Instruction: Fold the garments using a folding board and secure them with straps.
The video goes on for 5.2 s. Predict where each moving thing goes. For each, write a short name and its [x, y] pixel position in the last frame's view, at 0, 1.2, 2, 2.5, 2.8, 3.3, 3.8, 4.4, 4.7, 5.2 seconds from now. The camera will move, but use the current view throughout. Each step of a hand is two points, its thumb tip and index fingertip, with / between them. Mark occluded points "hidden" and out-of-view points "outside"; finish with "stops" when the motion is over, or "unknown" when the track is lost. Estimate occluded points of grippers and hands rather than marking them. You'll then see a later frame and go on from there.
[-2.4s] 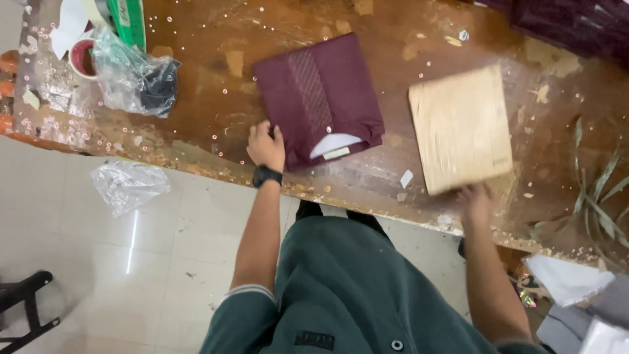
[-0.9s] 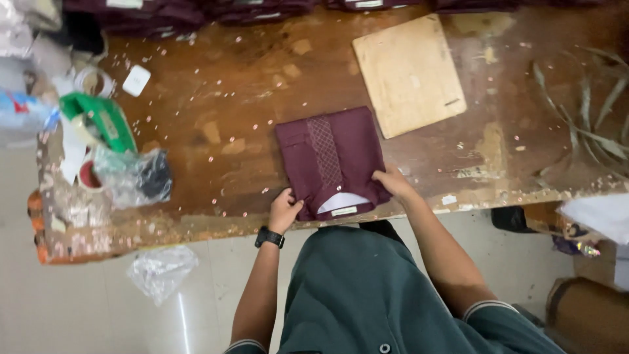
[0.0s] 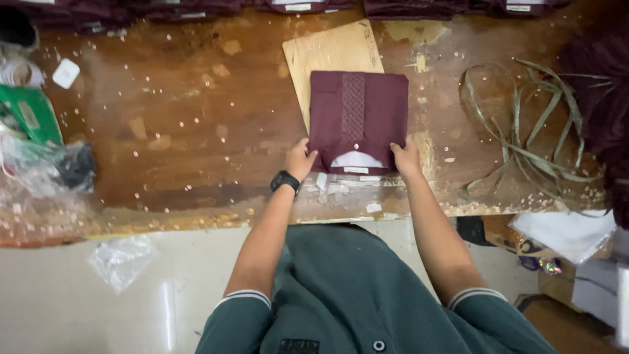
maroon shirt: [358, 120] [312, 53] outside stops
wooden folding board: [329, 61] [329, 61] [337, 73] stops
maroon shirt: hidden hidden hidden hidden hidden outside outside outside outside [297, 278]
left hand: [316, 152]/[309, 141] [277, 69]/[282, 56] [269, 26]/[263, 11] [314, 187]/[308, 168] [321, 249]/[310, 237] outside outside outside outside outside/[246, 353]
right hand: [392, 143]/[396, 134] [353, 48]/[341, 29] [325, 42]/[333, 28] [335, 180]/[332, 154] [318, 225]/[309, 212] outside outside outside [293, 306]/[275, 305] [420, 259]/[416, 252]

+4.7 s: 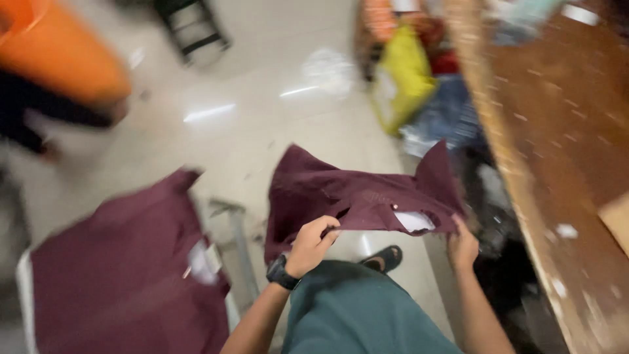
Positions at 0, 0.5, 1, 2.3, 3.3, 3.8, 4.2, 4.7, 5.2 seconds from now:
wooden folding board: [617, 218] [617, 218] [617, 218] [617, 218] outside [604, 201] [531, 113] [538, 100] [538, 100]
maroon shirt: [359, 202] [513, 233] outside outside [601, 184] [620, 162] [621, 164] [621, 164] [591, 184]
left hand: [338, 231]/[339, 227] [553, 201]/[548, 203] [577, 191]/[563, 192] [598, 102]/[604, 87] outside [542, 97]/[549, 88] [528, 55]/[520, 57] [529, 45]/[522, 43] [484, 121]/[473, 119]
right hand: [456, 234]/[452, 217] outside/[507, 349] outside outside outside unknown

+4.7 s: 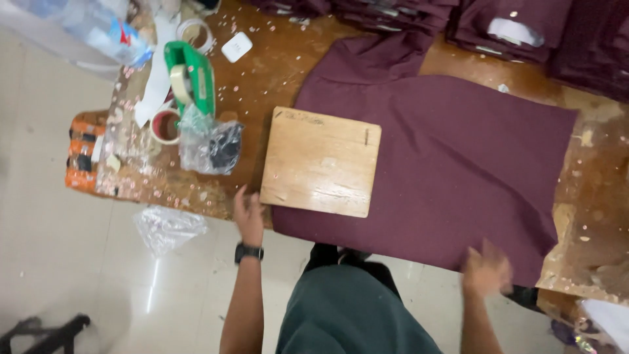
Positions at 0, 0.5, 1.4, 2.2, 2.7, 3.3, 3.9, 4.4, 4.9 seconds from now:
maroon shirt: [428, 162] [428, 180] [445, 163] [437, 148] [442, 136] [427, 176] [425, 178] [432, 182] [408, 179]
left hand: [254, 199]/[246, 190] [315, 263]/[305, 249] [340, 189]/[335, 171] [370, 191]/[371, 174] [355, 55]/[331, 37] [326, 175]/[314, 161] [345, 186]/[345, 164] [416, 202]/[412, 183] [530, 217]/[536, 206]
right hand: [473, 255]/[485, 249] [459, 268]/[438, 250] [474, 228]/[490, 220] [535, 152]/[545, 144] [539, 88]/[544, 66] [517, 200]/[530, 195] [402, 181]/[405, 168] [597, 214]/[601, 216] [569, 185]/[571, 170]

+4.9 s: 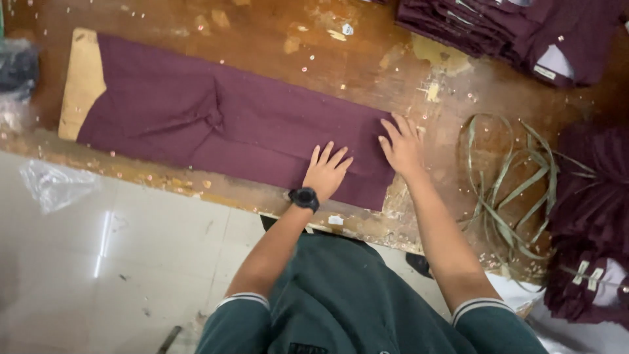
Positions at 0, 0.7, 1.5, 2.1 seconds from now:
wooden folding board: [83, 84] [83, 84] [83, 84] [62, 73]
maroon shirt: [241, 123] [199, 126] [136, 107] [87, 88]
left hand: [347, 171]/[353, 159] [290, 183]/[295, 187] [200, 160]/[207, 158] [50, 128]/[55, 135]
right hand: [384, 138]/[387, 123] [304, 112]/[303, 93] [179, 114]/[186, 108] [67, 33]/[72, 15]

